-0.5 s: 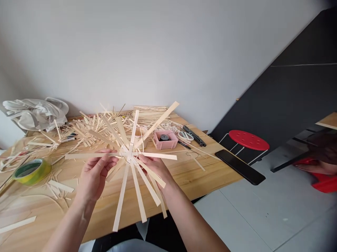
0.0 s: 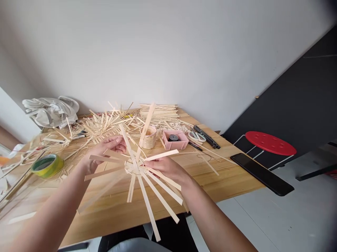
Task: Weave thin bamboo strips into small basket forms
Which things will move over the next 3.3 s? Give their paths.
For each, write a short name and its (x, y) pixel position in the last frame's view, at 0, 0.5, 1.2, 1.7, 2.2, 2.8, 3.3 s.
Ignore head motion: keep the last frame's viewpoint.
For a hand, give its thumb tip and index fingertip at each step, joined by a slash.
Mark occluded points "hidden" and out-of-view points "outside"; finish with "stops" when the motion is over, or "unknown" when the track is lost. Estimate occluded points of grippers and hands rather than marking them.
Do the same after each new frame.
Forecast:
star-shaped woven bamboo basket base: (135, 167) (139, 160) (133, 159) (126, 156) (131, 159) (139, 156) (142, 158)
long flat bamboo strip: (174, 190) (169, 191) (162, 193) (157, 181) (146, 188) stops
left hand: (122, 141)/(124, 141) (128, 157)/(129, 151) (133, 159)/(133, 160) (125, 154)/(123, 158) (130, 156)/(131, 158) (136, 163)/(132, 168) (138, 167)/(138, 168)

